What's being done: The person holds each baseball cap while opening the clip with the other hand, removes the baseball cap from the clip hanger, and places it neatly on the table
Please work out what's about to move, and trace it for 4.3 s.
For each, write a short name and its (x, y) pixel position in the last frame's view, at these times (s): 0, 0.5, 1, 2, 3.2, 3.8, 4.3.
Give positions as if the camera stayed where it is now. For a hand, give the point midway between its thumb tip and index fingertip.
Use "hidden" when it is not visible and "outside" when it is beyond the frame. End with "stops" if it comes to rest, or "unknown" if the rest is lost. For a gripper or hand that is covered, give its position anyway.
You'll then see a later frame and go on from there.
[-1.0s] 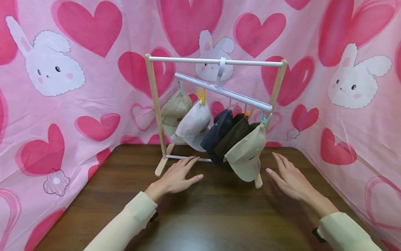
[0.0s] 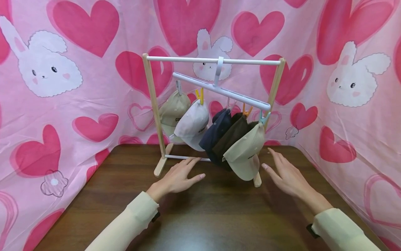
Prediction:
left hand: (202, 168) (203, 167) (205, 166) (210, 169) (215, 171) stops
right hand: (268, 158) (265, 157) (264, 155) (263, 154) (266, 150) (267, 149) (268, 146)

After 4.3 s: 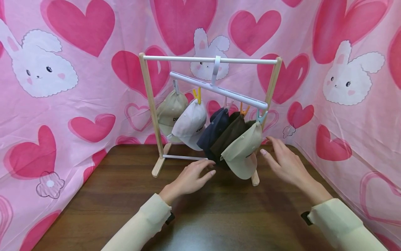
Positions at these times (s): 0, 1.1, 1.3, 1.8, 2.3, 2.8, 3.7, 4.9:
left hand: (215, 170) (219, 169) (220, 169) (221, 169) (223, 171) (225, 172) (228, 171) (232, 169)
right hand: (266, 145) (267, 141) (267, 140) (266, 138) (266, 137) (266, 136) (266, 132) (261, 127)

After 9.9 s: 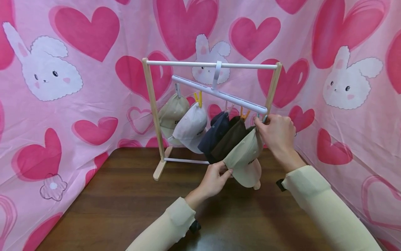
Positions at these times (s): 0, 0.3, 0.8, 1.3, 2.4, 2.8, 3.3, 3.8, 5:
beige baseball cap: (245, 158) (244, 157) (243, 158) (244, 159) (243, 164) (244, 165) (246, 168) (248, 170) (253, 174)

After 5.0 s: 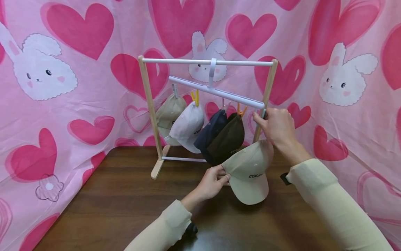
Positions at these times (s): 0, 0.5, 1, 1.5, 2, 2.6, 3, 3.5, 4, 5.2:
beige baseball cap: (250, 172) (253, 172) (256, 175) (258, 176) (261, 175) (264, 175) stops
left hand: (233, 174) (237, 175) (240, 177) (243, 178) (247, 180) (246, 183) (248, 184) (250, 186) (251, 186) (236, 180)

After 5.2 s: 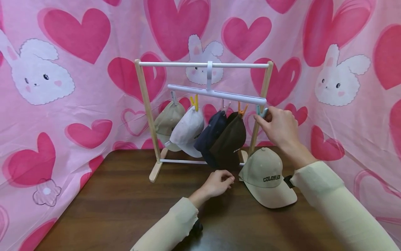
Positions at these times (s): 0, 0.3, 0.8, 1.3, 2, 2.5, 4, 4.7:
left hand: (235, 181) (230, 179) (223, 173) (223, 166) (224, 160) (225, 158) (226, 160) (227, 161)
right hand: (259, 117) (259, 118) (261, 118) (261, 118) (258, 121) (250, 119) (244, 109) (243, 110)

